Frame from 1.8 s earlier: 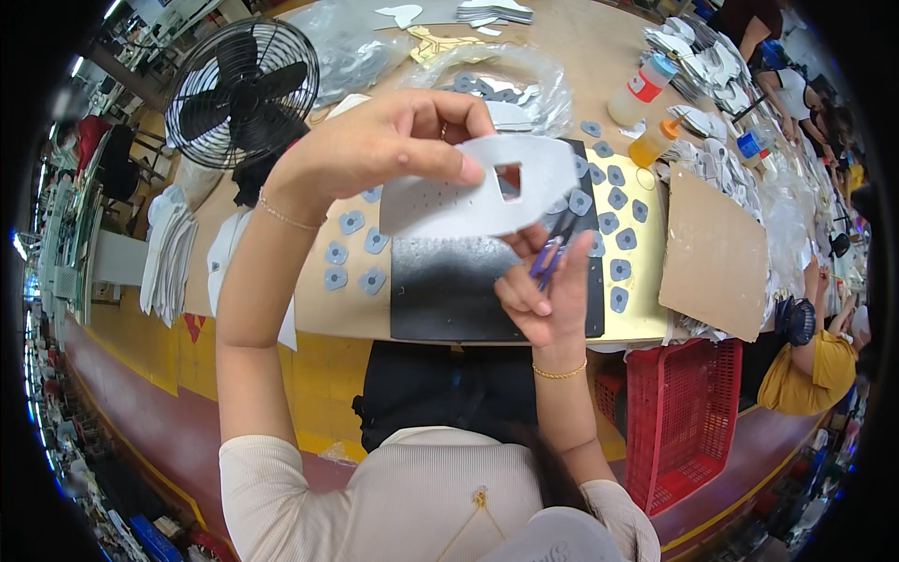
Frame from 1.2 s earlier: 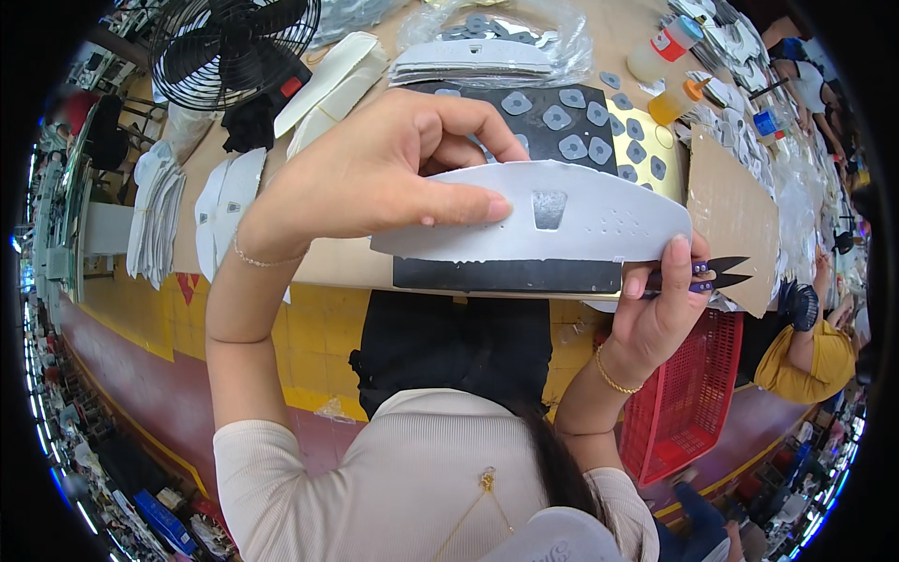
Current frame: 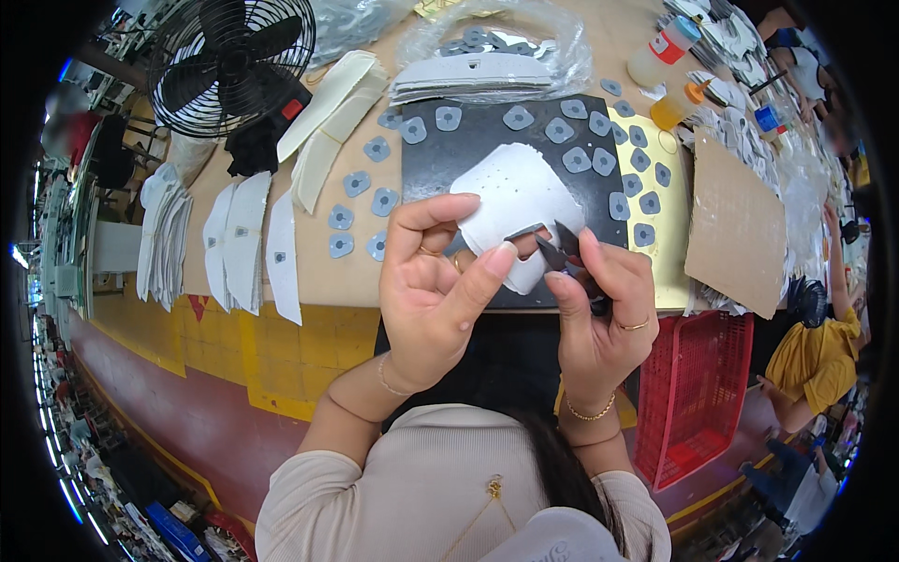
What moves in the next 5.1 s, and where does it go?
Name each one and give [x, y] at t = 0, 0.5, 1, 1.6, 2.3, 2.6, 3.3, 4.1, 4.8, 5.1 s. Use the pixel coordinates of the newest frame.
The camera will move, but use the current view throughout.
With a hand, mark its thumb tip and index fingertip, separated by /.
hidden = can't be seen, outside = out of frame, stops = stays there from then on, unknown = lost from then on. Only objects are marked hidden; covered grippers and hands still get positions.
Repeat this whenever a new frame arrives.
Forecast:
white perforated shoe panel with cutout: [517, 218] [519, 222] [524, 225] [552, 265] [554, 271] [556, 272] [559, 279] [532, 360] stops
purple-handled thread snips: [572, 259] [581, 270] [609, 264] [589, 299] [589, 309] [589, 310] [620, 320] [587, 325] [584, 333] [582, 334]
left hand: [498, 262]/[463, 195] [512, 284]/[461, 223] [520, 293]/[472, 206] [516, 321]/[528, 208] [523, 328]/[539, 215] [528, 332]/[544, 219] [535, 315]/[538, 212] [548, 325]/[555, 247] [543, 327]/[548, 235] [537, 331]/[548, 234]
right hand: [540, 274]/[577, 236] [557, 282]/[587, 247] [581, 279]/[618, 249] [591, 330]/[584, 273] [590, 337]/[588, 292] [591, 332]/[589, 294] [610, 342]/[624, 300] [589, 346]/[586, 310] [593, 344]/[590, 314] [603, 341]/[589, 322]

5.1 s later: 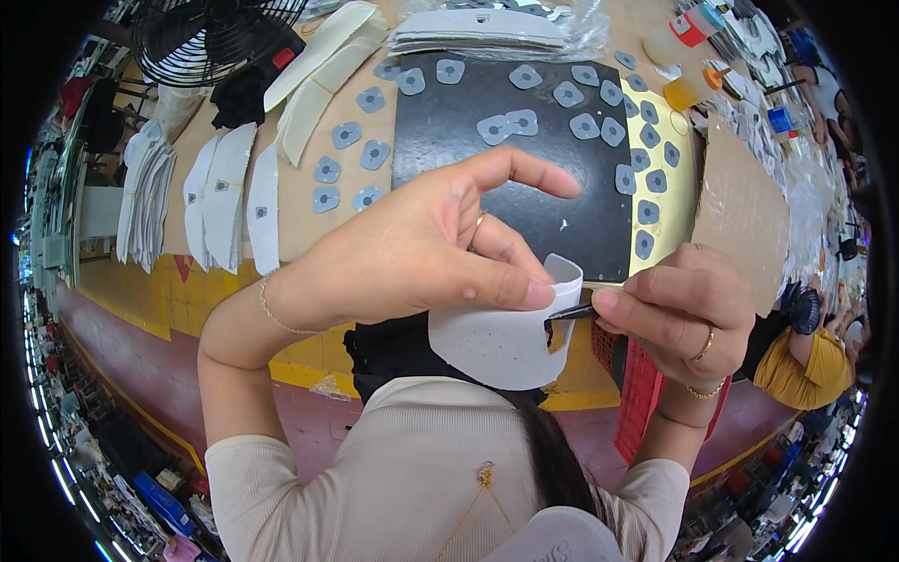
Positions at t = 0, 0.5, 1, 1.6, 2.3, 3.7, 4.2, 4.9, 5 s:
white perforated shoe panel with cutout: [527, 334] [571, 340] [701, 190] [623, 200] [617, 219] [509, 175] [492, 191] [491, 164] [491, 164]
white perforated shoe panel with cutout: [479, 22] [479, 22] [479, 22] [479, 22] [479, 22] [479, 22] [479, 22] [502, 23] [505, 19]
purple-handled thread snips: [587, 311] [611, 348] [603, 270] [599, 275] [597, 284] [525, 312] [558, 197] [608, 186] [612, 187]
left hand: [539, 303]/[554, 196] [544, 306]/[558, 201] [517, 269]/[524, 152] [508, 287]/[523, 155] [513, 298]/[525, 155] [472, 258]/[477, 212] [475, 199]/[456, 183] [466, 21]/[466, 17] [466, 10]/[469, 8]
right hand: [608, 321]/[598, 298] [632, 347]/[634, 327] [581, 300]/[623, 254] [579, 301]/[611, 256] [583, 307]/[614, 267] [496, 280]/[517, 236] [530, 202]/[530, 192] [584, 185]/[598, 156] [587, 185]/[601, 157]

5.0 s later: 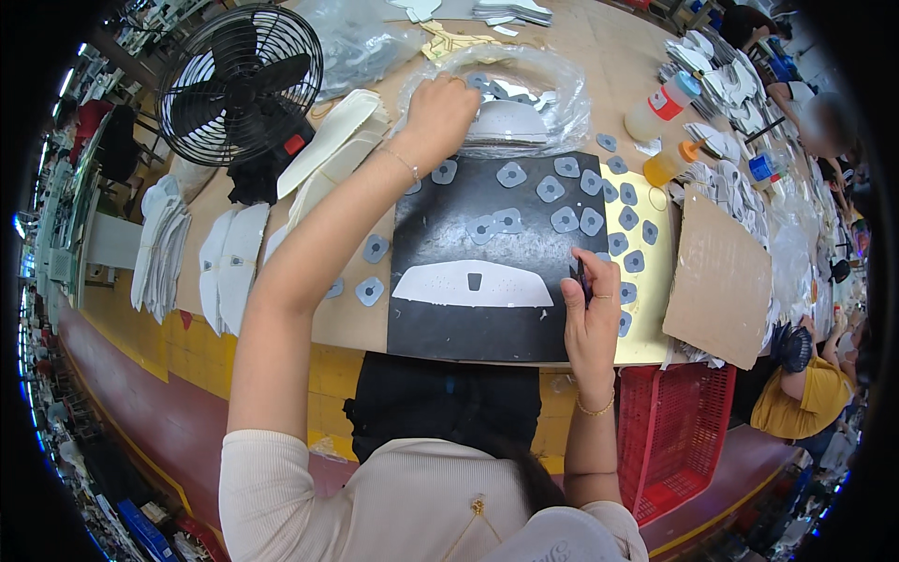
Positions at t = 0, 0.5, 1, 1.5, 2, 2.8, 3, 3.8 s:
white perforated shoe panel with cutout: [492, 118] [503, 314] [462, 391] [456, 402] [458, 394] [470, 392] stops
purple-handled thread snips: [584, 278] [612, 324] [550, 363] [537, 373] [536, 373] [537, 381] [540, 382] [538, 390]
left hand: [458, 105]/[461, 102] [470, 265]/[497, 245] [465, 363]/[478, 283] [476, 384]/[470, 260] [476, 386]/[471, 257] [484, 400]/[507, 272] [486, 405]/[512, 273] [489, 371]/[498, 239]
right hand: [561, 278]/[576, 250] [571, 334]/[611, 289] [519, 380]/[541, 336] [522, 386]/[539, 358] [527, 387]/[541, 360] [525, 390]/[540, 372] [530, 392]/[542, 376] [523, 406]/[535, 374]

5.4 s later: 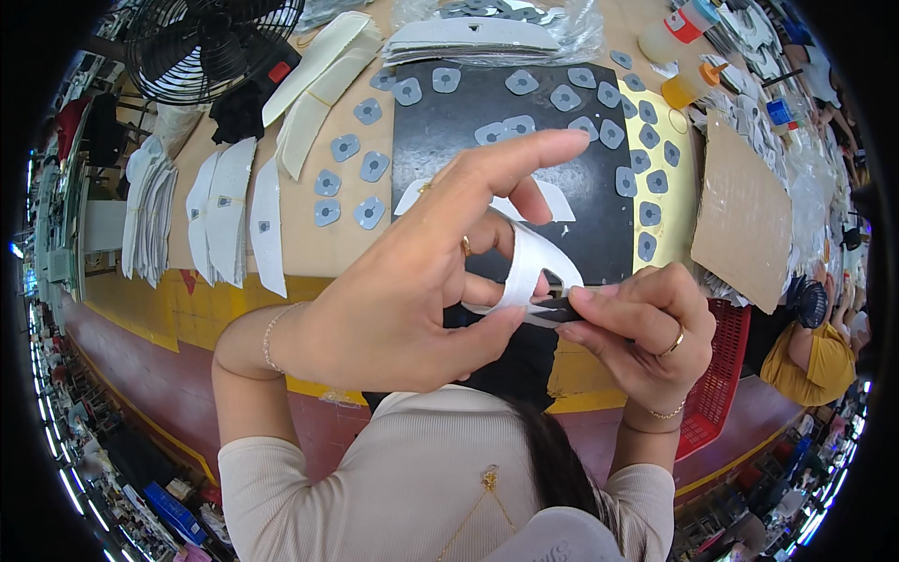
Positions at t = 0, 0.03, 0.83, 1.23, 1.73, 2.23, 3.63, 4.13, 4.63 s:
white perforated shoe panel with cutout: [534, 270] [537, 270] [535, 266] [536, 266] [542, 267] [524, 261] [511, 230] [534, 306] [510, 345]
purple-handled thread snips: [566, 309] [568, 310] [566, 301] [565, 300] [652, 307] [605, 293] [580, 264] [620, 300] [562, 309]
left hand: [506, 315]/[557, 132] [507, 316]/[555, 131] [511, 312]/[545, 132] [513, 310]/[552, 132] [510, 306]/[530, 121] [485, 263]/[520, 237] [486, 257]/[525, 216] [510, 293]/[533, 281] [522, 290]/[531, 316]
right hand: [557, 326]/[575, 294] [559, 325]/[578, 294] [555, 314]/[577, 294] [555, 313]/[578, 291] [608, 348]/[638, 266] [543, 290]/[556, 266] [555, 276]/[586, 244] [599, 323]/[621, 254] [567, 332]/[563, 288]

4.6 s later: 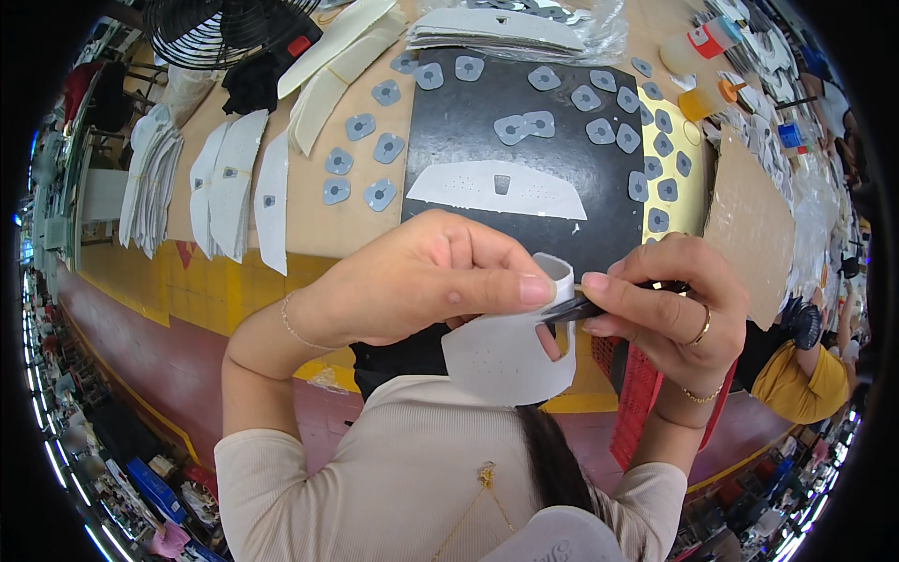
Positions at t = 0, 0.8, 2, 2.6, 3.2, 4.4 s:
white perforated shoe panel with cutout: [525, 340] [529, 348] [526, 375] [526, 334] [501, 316] [573, 323]
purple-handled thread snips: [582, 306] [585, 321] [577, 346] [617, 380] hidden [640, 343]
left hand: [544, 284]/[547, 312] [563, 296]/[560, 327] [555, 343]/[547, 355] [529, 291]/[531, 306] [490, 353]/[494, 323] [344, 197]/[318, 179]
right hand: [583, 330]/[585, 285] [590, 334]/[596, 299] [569, 364]/[578, 340] [533, 403]/[564, 325] [508, 337]/[507, 324] [600, 346]/[595, 329]

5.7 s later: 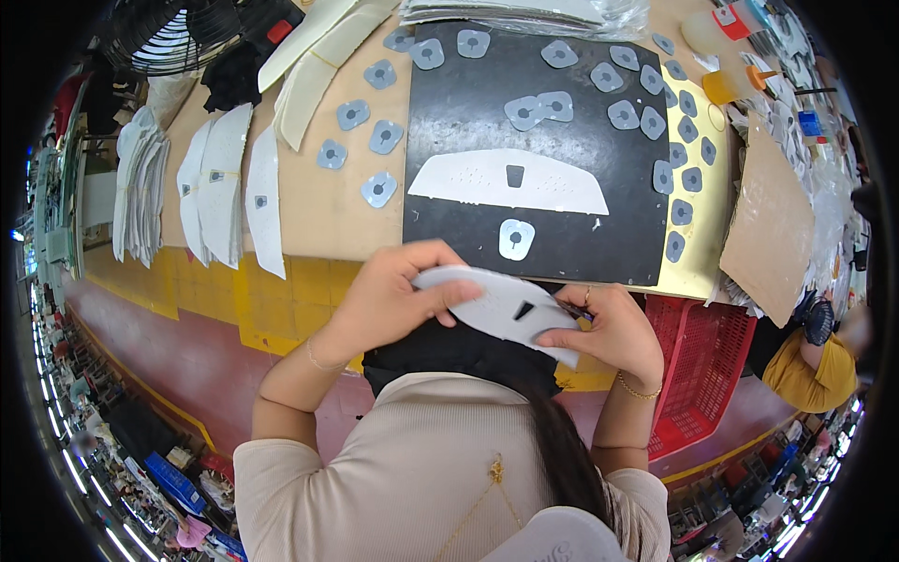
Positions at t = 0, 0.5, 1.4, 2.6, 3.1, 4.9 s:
white perforated shoe panel with cutout: [508, 306] [517, 247] [513, 245] [512, 301] [510, 304] [514, 250]
purple-handled thread snips: [579, 312] [620, 262] [614, 261] [594, 313] [612, 306] [619, 245]
left hand: [477, 289]/[471, 283] [460, 232]/[447, 234] [459, 233]/[447, 233] [470, 344]/[456, 339] [452, 326]/[439, 325] unknown
right hand: [541, 335]/[549, 306] [580, 258]/[584, 259] [576, 256]/[585, 262] [567, 331]/[588, 321] [580, 320]/[593, 316] [579, 244]/[598, 247]

